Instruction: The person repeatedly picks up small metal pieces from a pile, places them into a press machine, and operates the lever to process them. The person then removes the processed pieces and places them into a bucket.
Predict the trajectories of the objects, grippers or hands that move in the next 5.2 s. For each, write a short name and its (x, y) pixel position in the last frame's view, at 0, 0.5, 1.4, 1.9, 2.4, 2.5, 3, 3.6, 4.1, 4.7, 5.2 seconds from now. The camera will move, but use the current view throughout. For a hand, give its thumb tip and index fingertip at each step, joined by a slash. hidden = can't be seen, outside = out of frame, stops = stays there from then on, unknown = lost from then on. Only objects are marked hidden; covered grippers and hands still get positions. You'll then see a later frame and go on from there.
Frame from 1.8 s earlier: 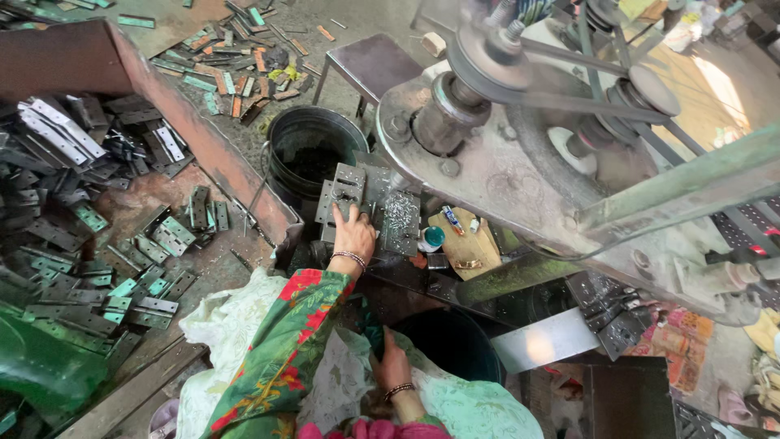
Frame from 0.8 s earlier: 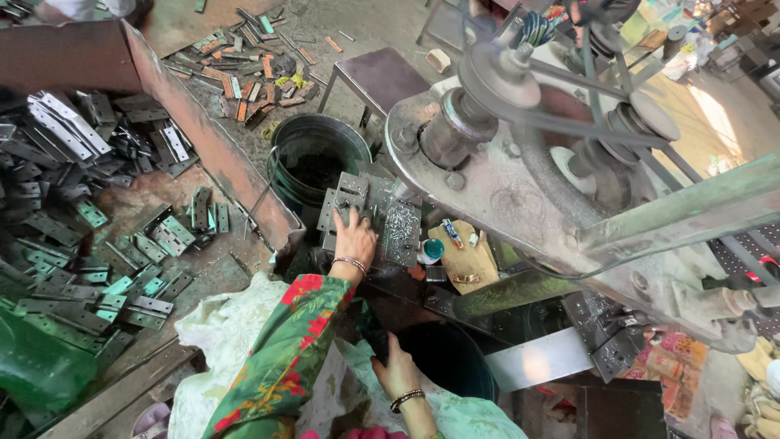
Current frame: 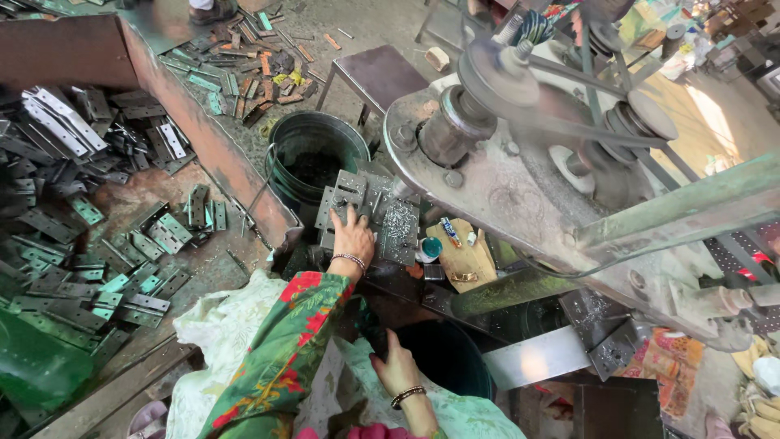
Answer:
dark green wrapped lever handle: (373, 334) (361, 345) (385, 326) (381, 326) (379, 330) (381, 331) (378, 331) (367, 342) (368, 350) (377, 333) (364, 342)
metal hinge: (372, 209) (375, 210) (171, 278) hidden hidden hidden hidden hidden hidden hidden hidden
metal hinge: hidden hidden hidden (205, 227) (369, 209) (372, 211) (375, 207) (374, 205) (375, 202) (376, 199) (376, 207)
left hand: (371, 235)/(365, 230) (377, 232)/(368, 228) (170, 301)/(184, 288) (202, 249)/(208, 229) (361, 227)/(365, 206) (356, 225)/(360, 214) (370, 244)/(363, 240) (371, 244)/(364, 240) (373, 235)/(366, 230) (373, 229)/(366, 224) (372, 226)/(366, 222)
right hand: (373, 359)/(390, 332) (358, 368)/(376, 340) (386, 341)/(398, 316) (382, 346)/(394, 321) (377, 352)/(391, 324) (378, 353)/(392, 325) (373, 357)/(391, 326) (360, 366)/(375, 338) (364, 370)/(381, 341) (376, 357)/(391, 329) (361, 363)/(377, 335)

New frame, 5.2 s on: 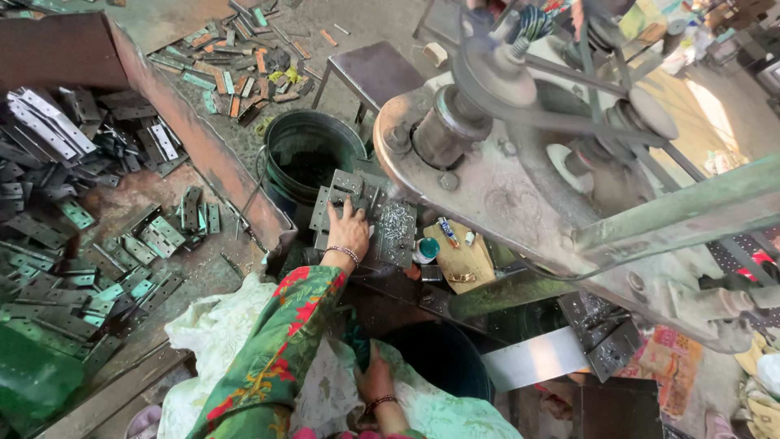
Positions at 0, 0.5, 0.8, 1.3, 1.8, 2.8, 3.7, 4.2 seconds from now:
dark green wrapped lever handle: (358, 344) (377, 330) (375, 330) (368, 324) (368, 324) (365, 335) (364, 337) (370, 336)
metal hinge: (370, 207) (372, 244) (373, 250) (404, 258) (363, 233) (365, 221) (366, 210) (378, 204)
left hand: (366, 227)/(361, 222) (363, 276)/(358, 270) (368, 278)/(365, 268) (376, 249)/(380, 240) (364, 247)/(358, 242) (363, 240)/(360, 236) (364, 234)/(359, 228) (376, 230)/(371, 220)
right hand: (356, 365)/(372, 336) (373, 351)/(389, 324) (374, 352)/(391, 324) (407, 273)/(415, 263) (368, 281)/(371, 254) (364, 360)/(380, 325) (364, 364)/(380, 333) (365, 353)/(382, 323)

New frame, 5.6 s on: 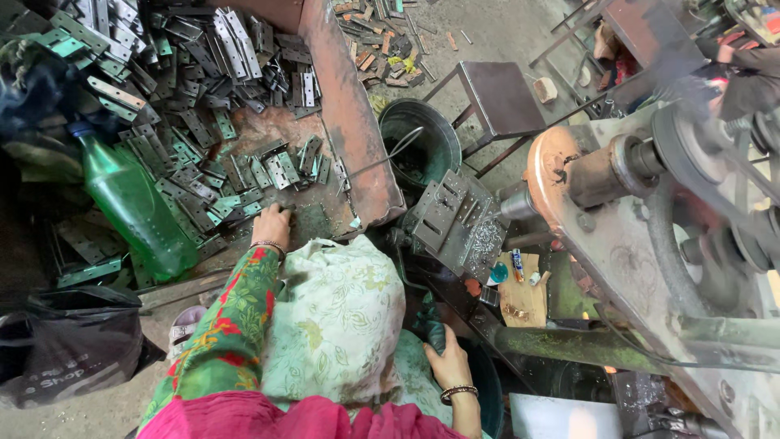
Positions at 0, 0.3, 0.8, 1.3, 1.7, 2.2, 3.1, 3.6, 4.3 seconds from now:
dark green wrapped lever handle: (431, 327) (430, 327) (426, 327) (429, 330) (429, 329) (421, 333) (397, 345) (411, 338) (410, 338)
metal hinge: (279, 202) (279, 211) (276, 210) (451, 242) (457, 237) (466, 218) (464, 212) (459, 209) (458, 218)
left hand: (285, 224)/(290, 215) (285, 231)/(287, 226) (283, 230)/(285, 221) (453, 251)/(449, 233) (445, 267)/(444, 251) (450, 250)/(447, 240) (445, 241)/(444, 231) stops
right hand: (426, 346)/(443, 324) (424, 346)/(441, 325) (417, 347)/(437, 325) (417, 348)/(441, 326) (418, 350)/(440, 327) (410, 358)/(433, 339) (386, 357)/(411, 339) (401, 359)/(423, 340) (398, 359)/(422, 338)

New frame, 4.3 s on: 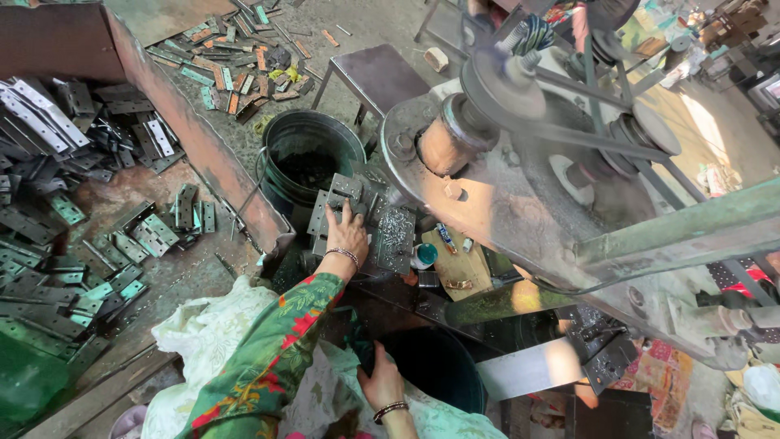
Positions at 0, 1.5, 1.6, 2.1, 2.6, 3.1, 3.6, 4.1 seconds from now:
dark green wrapped lever handle: (362, 345) (363, 343) (361, 347) (367, 343) (361, 345) (371, 334) (380, 327) (374, 334)
metal hinge: (369, 211) (373, 207) (372, 210) (374, 211) (375, 207) (370, 249) (379, 253) (393, 250)
left hand: (365, 237)/(359, 229) (368, 231)/(361, 223) (367, 231)/(361, 223) (370, 231)/(364, 223) (366, 228)/(363, 222) (360, 276)/(356, 267) (380, 260)/(375, 257) (368, 242)/(361, 233)
right hand: (358, 370)/(377, 340) (359, 363)/(379, 336) (357, 365)/(375, 339) (364, 365)/(381, 339) (354, 363)/(373, 335) (369, 357)/(386, 328) (382, 339)/(393, 316) (401, 266)/(405, 254)

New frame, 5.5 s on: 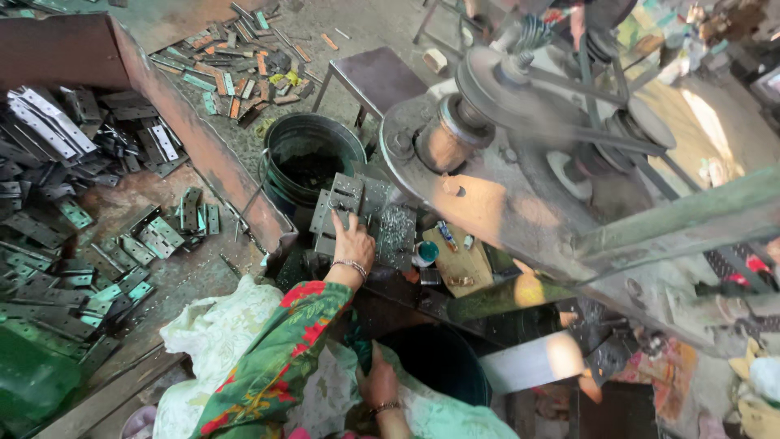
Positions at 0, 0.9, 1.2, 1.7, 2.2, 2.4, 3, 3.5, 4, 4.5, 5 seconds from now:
dark green wrapped lever handle: (361, 345) (361, 347) (363, 342) (361, 338) (358, 347) (360, 345) (379, 322) (378, 322) (372, 330) (368, 353) (358, 333)
metal hinge: (368, 228) (369, 223) (364, 214) (369, 211) (374, 208) (374, 208) (172, 246) hidden hidden hidden hidden
metal hinge: hidden hidden hidden hidden hidden hidden hidden (136, 265) (211, 266) (273, 267) (359, 252)
left hand: (365, 249)/(361, 243) (368, 245)/(363, 239) (362, 235)/(359, 228) (367, 240)/(360, 233) (369, 234)/(362, 227) (373, 236)/(366, 229) (202, 257)/(196, 250) (148, 277)/(152, 272) (208, 285)/(222, 266) (263, 268)/(276, 249) (353, 280)/(364, 269)
right hand: (356, 368)/(372, 339) (354, 363)/(374, 333) (362, 369)/(379, 341) (357, 359)/(376, 330) (353, 366)/(370, 341) (353, 366)/(372, 338) (379, 340)/(391, 315) (380, 341)/(391, 315) (374, 352)/(387, 324) (362, 369)/(376, 338) (354, 366)/(371, 334)

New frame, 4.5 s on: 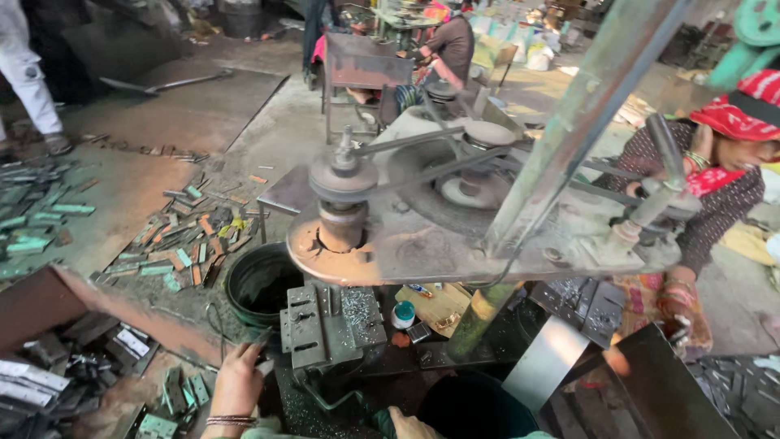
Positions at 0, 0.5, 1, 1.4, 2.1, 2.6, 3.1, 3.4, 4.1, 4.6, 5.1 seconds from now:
dark green wrapped lever handle: (383, 421) (364, 403) (372, 401) (372, 400) (373, 419) (370, 425) (374, 407) (370, 419) (376, 393) (375, 394) (370, 398)
metal hinge: (262, 362) (341, 321) (336, 303) (339, 279) (340, 276) (340, 269) (339, 264) (341, 280) (347, 312) (351, 315) (381, 310)
left hand: (252, 367)/(261, 344) (342, 350)/(351, 336) (344, 316)/(334, 319) (341, 316)/(336, 311) (346, 310)/(340, 307) (340, 310)/(337, 305) (344, 306)/(339, 300) (343, 304)/(338, 298) (343, 343)/(342, 336) (345, 330)/(344, 320) (353, 310)/(352, 301)
right hand: outside/(389, 402) (371, 438)/(380, 400) (374, 426)/(386, 394) (373, 426)/(388, 389) outside/(384, 403) outside/(378, 413) (378, 433)/(389, 398) outside/(379, 410) (379, 416)/(390, 381) (381, 414)/(392, 383) (390, 314)/(396, 303)

